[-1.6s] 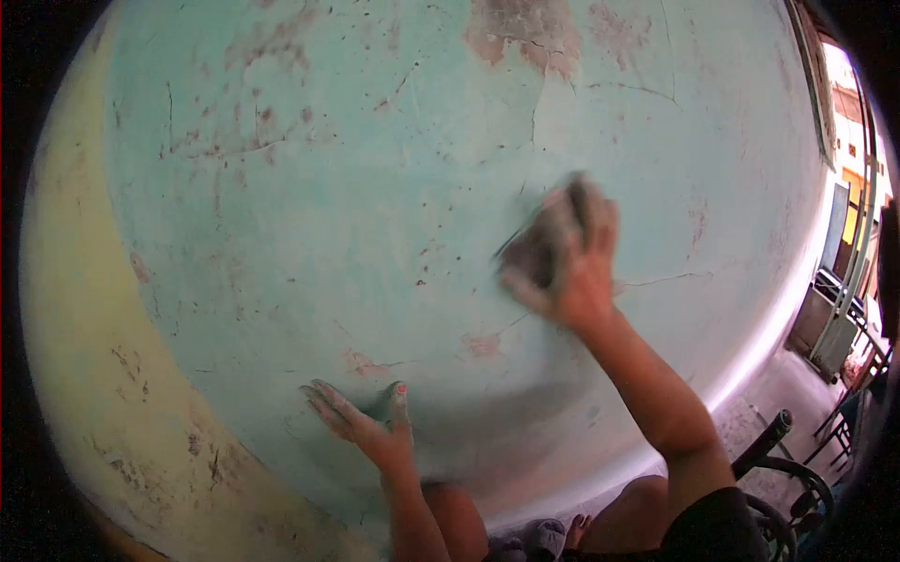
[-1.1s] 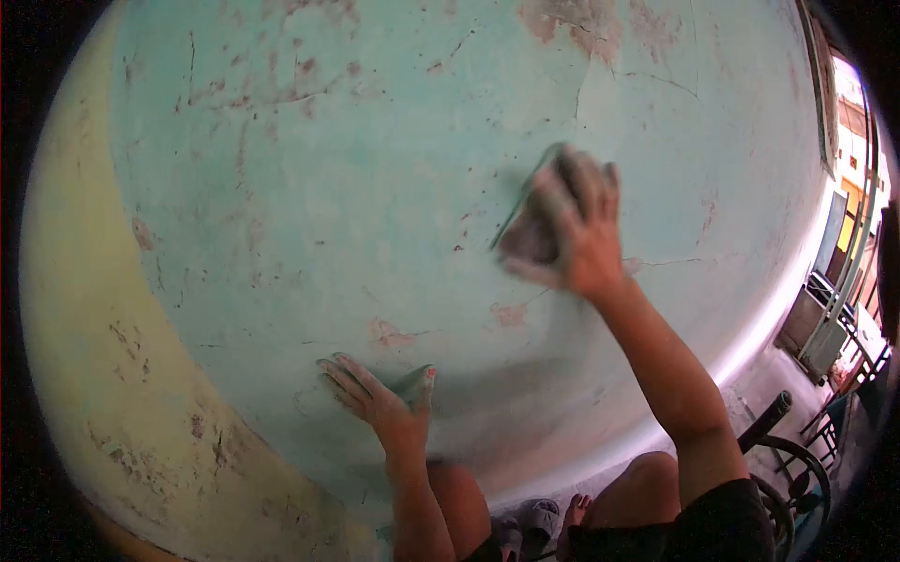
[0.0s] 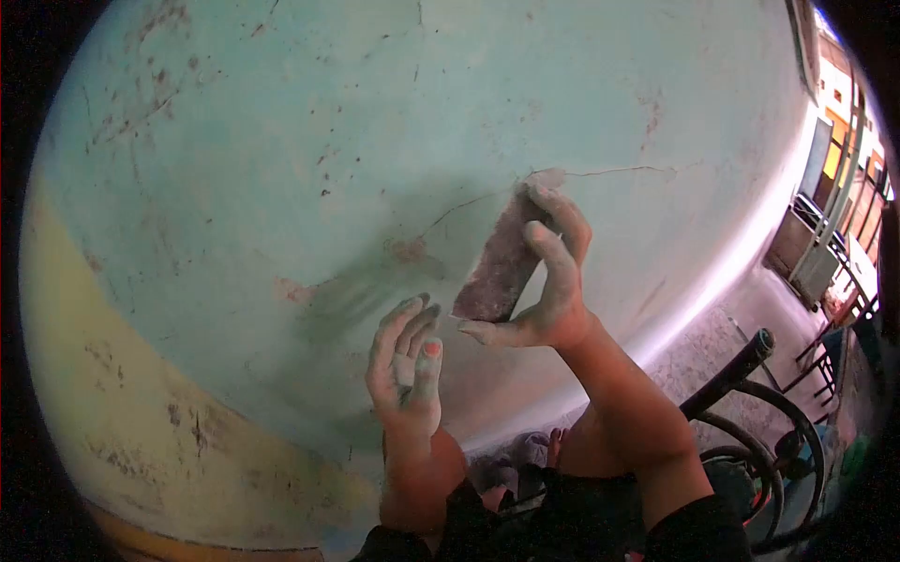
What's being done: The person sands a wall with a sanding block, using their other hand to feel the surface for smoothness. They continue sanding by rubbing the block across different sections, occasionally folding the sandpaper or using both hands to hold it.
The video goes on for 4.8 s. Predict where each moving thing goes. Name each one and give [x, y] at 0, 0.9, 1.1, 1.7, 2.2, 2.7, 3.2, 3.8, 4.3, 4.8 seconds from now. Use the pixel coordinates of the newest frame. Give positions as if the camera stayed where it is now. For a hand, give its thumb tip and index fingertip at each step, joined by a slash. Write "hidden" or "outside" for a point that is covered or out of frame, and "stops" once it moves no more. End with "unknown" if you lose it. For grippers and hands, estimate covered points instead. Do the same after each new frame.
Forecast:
folded dusty sandpaper: [501, 259] [491, 304] [435, 279] [472, 301] [235, 269] [229, 260] [176, 195] [283, 134] [230, 57] [319, 141]
left hand: [432, 346]/[411, 307] [481, 350]/[453, 284] [469, 338]/[385, 279] [505, 346]/[455, 284] [284, 270]/[223, 274] [255, 260]/[203, 251] [201, 184]/[151, 177] [298, 156]/[228, 134] [273, 87]/[217, 47] [301, 170]/[274, 114]
right hand: [459, 327]/[520, 227] [479, 389]/[500, 232] [547, 331]/[507, 188] [520, 262]/[459, 264] [536, 226]/[490, 204] [528, 255]/[558, 179] [521, 280]/[577, 182] [478, 115]/[522, 53] [495, 119]/[537, 67] [498, 126]/[533, 77]

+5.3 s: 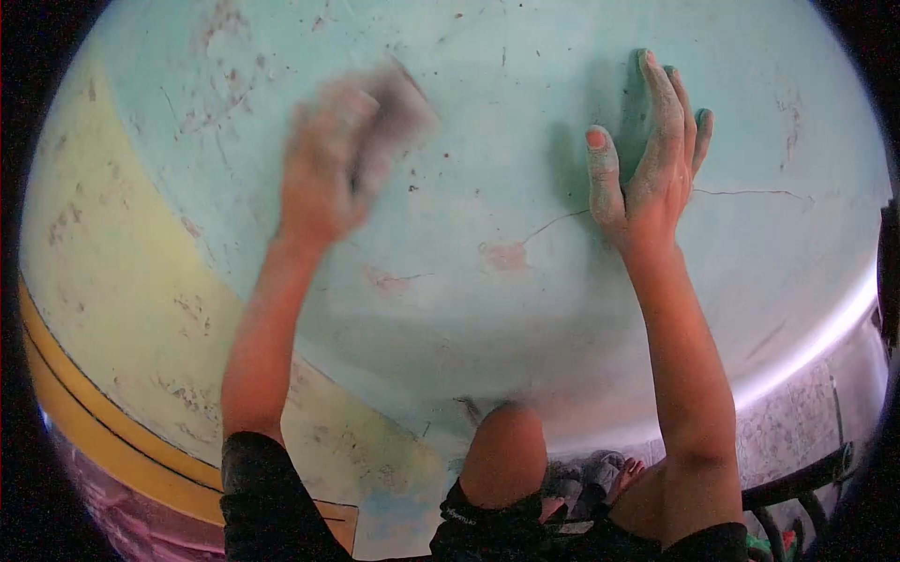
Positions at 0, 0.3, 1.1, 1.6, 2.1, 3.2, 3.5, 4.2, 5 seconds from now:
folded dusty sandpaper: [390, 119] [457, 204] [433, 170] [313, 85] [343, 116] [455, 173] [514, 213] [602, 210] [626, 158]
left hand: [383, 163]/[373, 107] [424, 222]/[457, 191] [412, 202]/[426, 153] [343, 129]/[298, 78] [349, 154]/[309, 104] [462, 264]/[362, 173] [549, 295]/[461, 289] [602, 264]/[616, 192] [594, 309]/[598, 279]

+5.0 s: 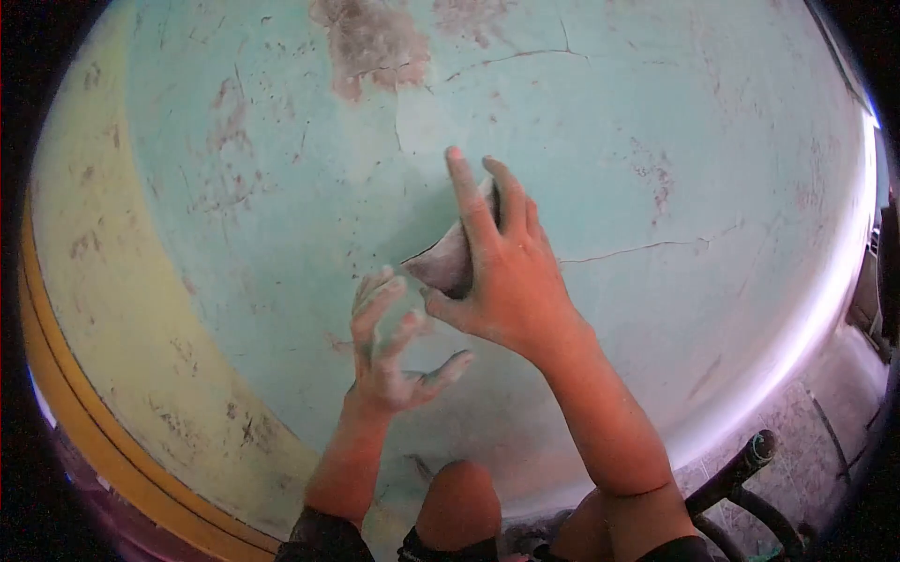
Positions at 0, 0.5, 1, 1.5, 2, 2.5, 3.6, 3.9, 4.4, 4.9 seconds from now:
folded dusty sandpaper: [454, 253] [558, 202] [488, 203] [499, 196] [489, 202] [426, 236] [434, 151] [430, 193] [329, 200] [297, 209]
left hand: [459, 348]/[420, 316] [404, 326]/[364, 304] [400, 355]/[380, 343] [378, 348]/[334, 340] [383, 345]/[329, 339] [394, 339]/[337, 326] [391, 339]/[336, 327] [391, 341]/[336, 329] [401, 338]/[343, 327] [411, 339]/[352, 325]
right hand: [448, 288]/[456, 157] [489, 253]/[641, 135] [468, 220]/[508, 155] [473, 219]/[521, 154] [469, 231]/[505, 166] [433, 270]/[417, 200] [441, 197]/[419, 123] [445, 217]/[406, 160] [361, 241]/[303, 208] [327, 219]/[267, 201]

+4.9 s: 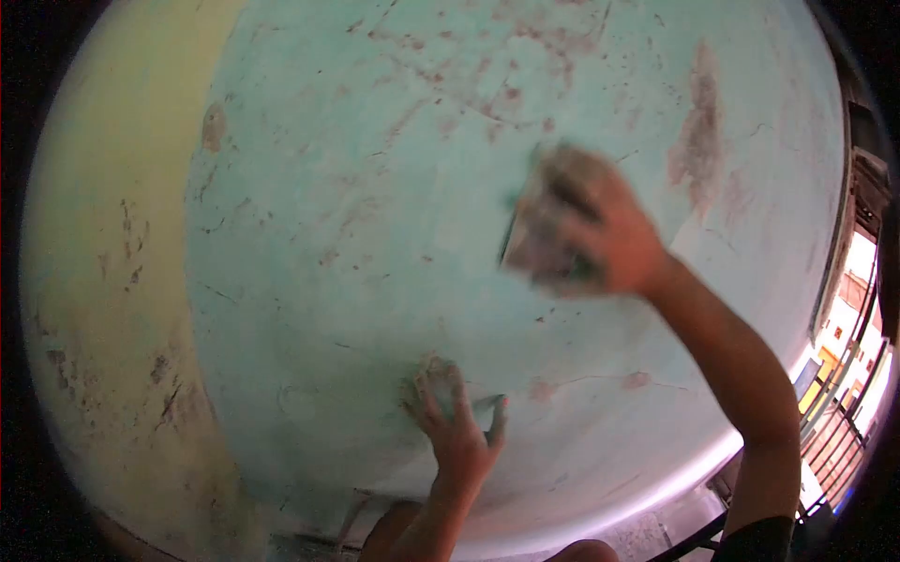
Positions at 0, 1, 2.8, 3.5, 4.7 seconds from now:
folded dusty sandpaper: [546, 228] [530, 341] [693, 311] [732, 295] [599, 358]
left hand: [503, 405]/[447, 367] [500, 415]/[446, 376] stops
right hand: [548, 259]/[531, 188] [557, 355]/[542, 319] [662, 327]/[713, 310] [693, 297]/[744, 287] [590, 368]/[639, 333]

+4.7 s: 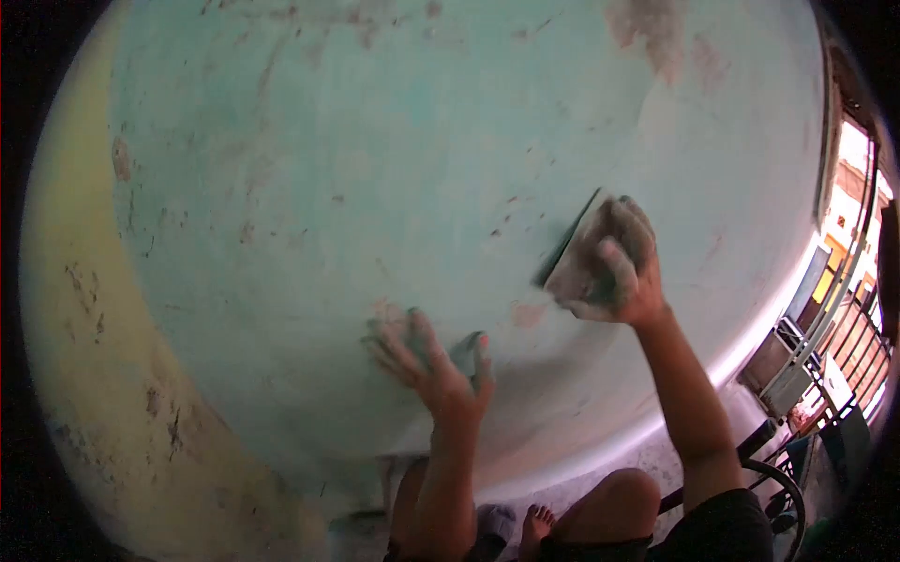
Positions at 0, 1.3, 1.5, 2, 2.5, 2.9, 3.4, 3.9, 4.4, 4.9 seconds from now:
folded dusty sandpaper: [586, 253] [541, 151] [547, 146] [679, 187] [633, 248] [649, 203] [649, 211] [623, 243] [629, 254] [483, 145]
left hand: [482, 341]/[411, 313] [488, 334]/[417, 306] [487, 335]/[415, 308] [477, 337]/[416, 307] [519, 289]/[491, 238] [521, 286]/[496, 233] [527, 282]/[499, 230] [610, 314]/[578, 240] [614, 305]/[608, 192] [505, 180]/[472, 97]
right hand: [581, 267]/[625, 215] [524, 207]/[547, 131] [541, 186]/[573, 101] [620, 258]/[748, 165] [590, 290]/[689, 228] [605, 228]/[696, 203] [598, 247]/[686, 204] [579, 313]/[670, 250] [585, 347]/[685, 298] [620, 274]/[696, 202]

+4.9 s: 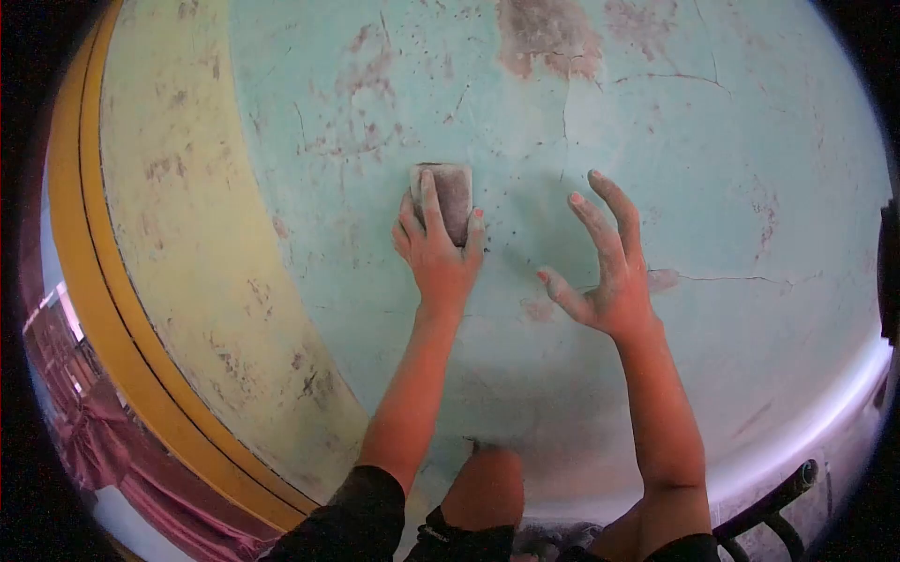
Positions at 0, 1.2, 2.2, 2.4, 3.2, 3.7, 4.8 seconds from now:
folded dusty sandpaper: [444, 202] [448, 218] [428, 198] [424, 194] [425, 197] [438, 201] [437, 205]
left hand: [476, 218]/[423, 179] [469, 226]/[410, 194] unknown
right hand: [543, 273]/[568, 197] [560, 251]/[564, 206] [564, 250]/[560, 223] stops

